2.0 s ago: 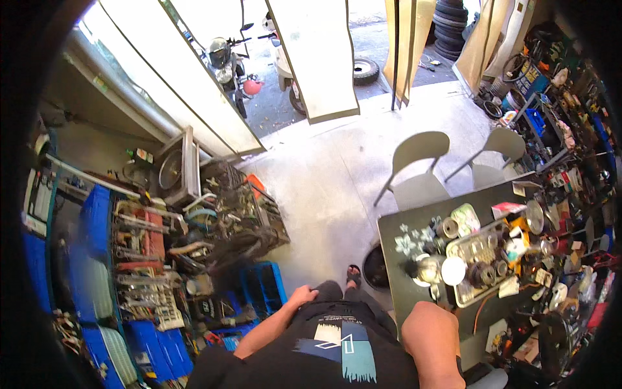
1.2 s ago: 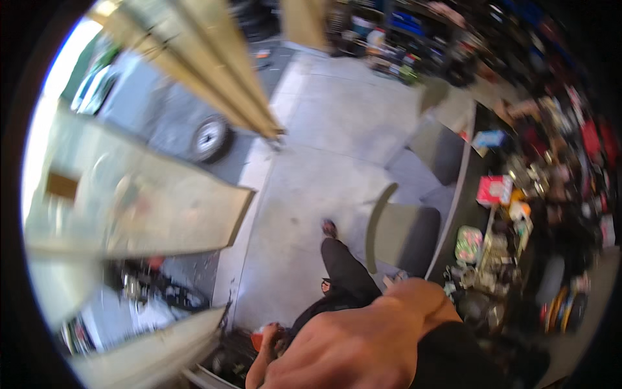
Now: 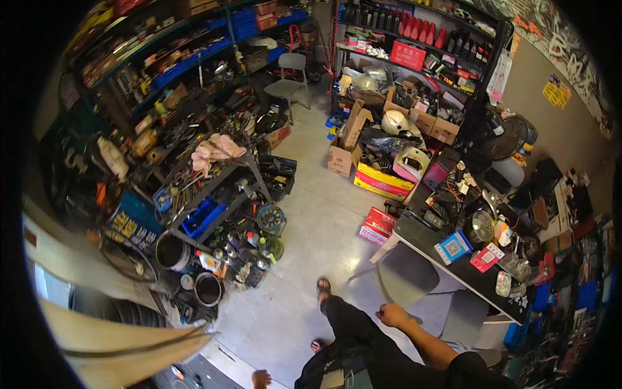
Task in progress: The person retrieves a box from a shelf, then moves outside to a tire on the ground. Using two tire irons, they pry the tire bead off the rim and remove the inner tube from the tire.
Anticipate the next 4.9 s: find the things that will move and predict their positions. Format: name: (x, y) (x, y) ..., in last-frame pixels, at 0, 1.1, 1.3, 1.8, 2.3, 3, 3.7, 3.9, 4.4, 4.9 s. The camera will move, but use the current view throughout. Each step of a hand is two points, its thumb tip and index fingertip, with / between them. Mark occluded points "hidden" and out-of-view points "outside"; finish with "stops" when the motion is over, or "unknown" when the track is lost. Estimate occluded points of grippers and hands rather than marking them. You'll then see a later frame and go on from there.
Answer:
left hand: (262, 364)/(262, 364) (279, 166)/(280, 169) (284, 157)/(282, 160) (324, 65)/(325, 62) (351, 44)/(356, 42) stops
right hand: (374, 316)/(380, 316) (356, 178)/(359, 182) (343, 150)/(342, 153) (358, 48)/(364, 45) (363, 47)/(370, 46) (363, 46)/(369, 49) (357, 49)/(364, 44) (357, 47)/(362, 43) (353, 47)/(358, 47) (352, 52)/(361, 48)

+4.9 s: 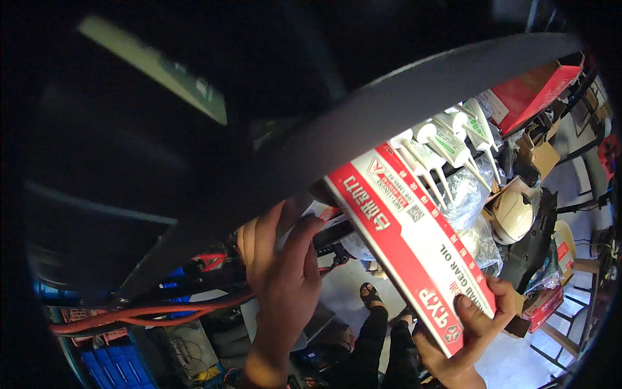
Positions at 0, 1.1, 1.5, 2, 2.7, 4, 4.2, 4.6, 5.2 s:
red and white gear oil box: (408, 245) (373, 207) (371, 206) (366, 205) (371, 215) (375, 144) (376, 141) (380, 148) hidden
small grey box with red edge: (305, 214) (308, 216) (304, 218) (303, 219) (300, 223) (317, 149) (314, 151) (333, 160) hidden
left hand: (301, 238)/(313, 223) (340, 259)/(355, 194) (331, 266)/(349, 197) (322, 266)/(346, 196) (339, 261)/(342, 203) (343, 204)/(357, 157) (352, 200)/(353, 158) (385, 292)/(383, 278) (360, 356)/(356, 345)
right hand: (426, 317)/(469, 290) (411, 104)/(406, 73) (429, 82)/(419, 44) (361, 87)/(353, 81) (357, 72)/(359, 69) (388, 200)/(393, 152) (392, 197)/(396, 150) (403, 205)/(414, 151) (426, 388)/(431, 382)

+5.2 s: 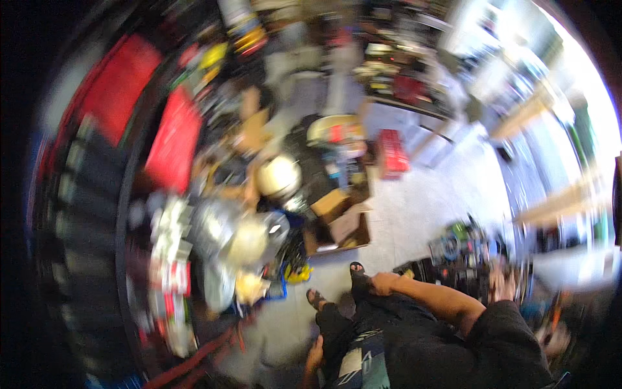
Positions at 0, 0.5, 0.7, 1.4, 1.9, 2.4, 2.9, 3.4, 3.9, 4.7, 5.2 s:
tire iron with plain metal handle: hidden hidden hidden hidden hidden hidden hidden (513, 205) (541, 173) (535, 160) (528, 185)
tire iron with collared handle: hidden hidden hidden hidden hidden hidden hidden (503, 206) (535, 176) (537, 174) (525, 183)
left hand: (323, 333)/(319, 333) (368, 259)/(357, 259) (391, 226)/(380, 230) (428, 163)/(426, 163) (469, 171)/(462, 163) (472, 169)/(476, 159) (469, 167)/(469, 159) (507, 192)/(514, 202) (542, 174)/(539, 174) (539, 160)/(536, 161) (499, 133)/(495, 133)
right hand: (373, 292)/(372, 285) (428, 267)/(426, 270) (447, 255)/(447, 260) (464, 236)/(461, 241) (461, 250)/(459, 251) (451, 273)/(447, 269) (463, 267)/(463, 260) (512, 198)/(511, 196) (539, 173)/(537, 178) (539, 168)/(539, 172) (527, 185)/(527, 187)

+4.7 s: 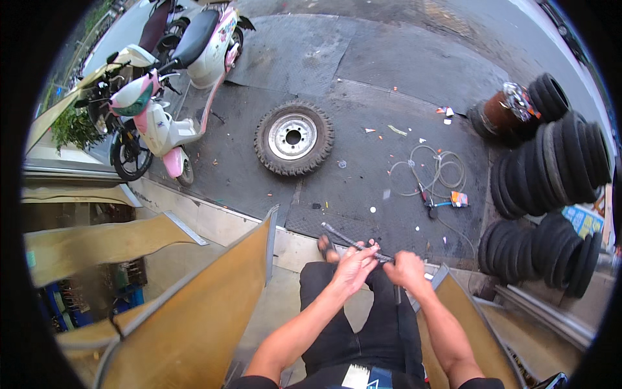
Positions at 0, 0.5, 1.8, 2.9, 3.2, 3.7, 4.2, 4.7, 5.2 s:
tire iron with plain metal handle: (358, 246) (400, 143) (353, 119) (322, 108) (315, 114) (316, 133) (303, 128) (298, 127) (298, 115)
tire iron with collared handle: (397, 277) (391, 139) (376, 151) (376, 151) (376, 151) (376, 151) (376, 151) (372, 157) (351, 136)
knobby tire on silver rim: (294, 138) (294, 138) (307, 138) (309, 145) (310, 147) (310, 147) (305, 136) stops
left hand: (367, 246)/(364, 245) (254, 169)/(254, 176) (267, 160)/(274, 171) (268, 166)/(273, 174) (268, 167)/(273, 174) (268, 164)/(273, 174) (290, 136)/(290, 143) (290, 134)/(287, 141) (291, 120)/(289, 126)
right hand: (388, 266)/(397, 264) (399, 149)/(404, 152) (355, 127)/(360, 132) (319, 110)/(320, 111) (312, 116)/(313, 117) (311, 137)/(316, 139) (295, 131)/(300, 136) (367, 161)/(373, 159) (354, 136)/(354, 137)

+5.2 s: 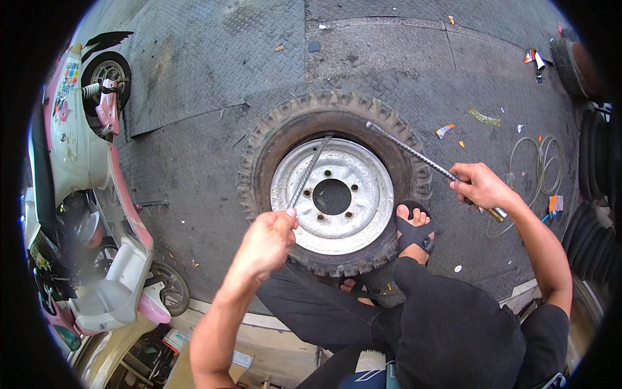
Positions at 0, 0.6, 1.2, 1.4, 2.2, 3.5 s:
tire iron with plain metal handle: (304, 183) (315, 190) (318, 184) (309, 187) (437, 210) (395, 238)
tire iron with collared handle: (435, 166) (407, 191) (338, 184) (339, 190) (300, 156) (312, 156)
left hand: (292, 209)/(297, 230) (311, 224)/(308, 236) (313, 233)/(308, 221) (333, 248)/(301, 226) (273, 189)/(240, 159) (281, 184)/(248, 156)
right hand: (458, 186)/(455, 182) (403, 202)/(403, 208) (313, 231)/(318, 239) (318, 226)/(319, 231) (438, 208)/(433, 221) (398, 239)/(401, 253)

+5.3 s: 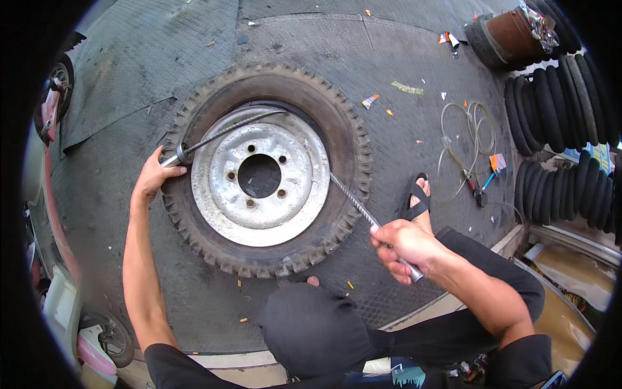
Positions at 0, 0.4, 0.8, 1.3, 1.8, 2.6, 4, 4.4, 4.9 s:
tire iron with plain metal handle: (370, 220) (396, 123) (373, 109) (355, 146) (345, 175) (411, 141) (369, 173) (373, 176) (410, 202)
tire iron with collared handle: (220, 134) (231, 153) (235, 160) (234, 157) (240, 162) (241, 151) (198, 199) (167, 235) (187, 263)
knobby tire on silver rim: (260, 173) (287, 162) (289, 154) stops
left hand: (186, 171)/(167, 146) (222, 203)/(199, 192) (236, 212)/(204, 212) (235, 212)/(202, 215) (233, 209)/(204, 209) (225, 209)/(182, 192) (211, 232)/(207, 240) (184, 234)/(173, 240) (180, 148)/(190, 153)
right hand: (377, 230)/(382, 246) (403, 114)/(401, 119) (376, 109)/(376, 115) (348, 154)/(352, 169) (358, 194)/(367, 190) (419, 138)/(438, 153) (365, 187)/(372, 185) (381, 193)/(387, 188) (436, 227)/(425, 230)

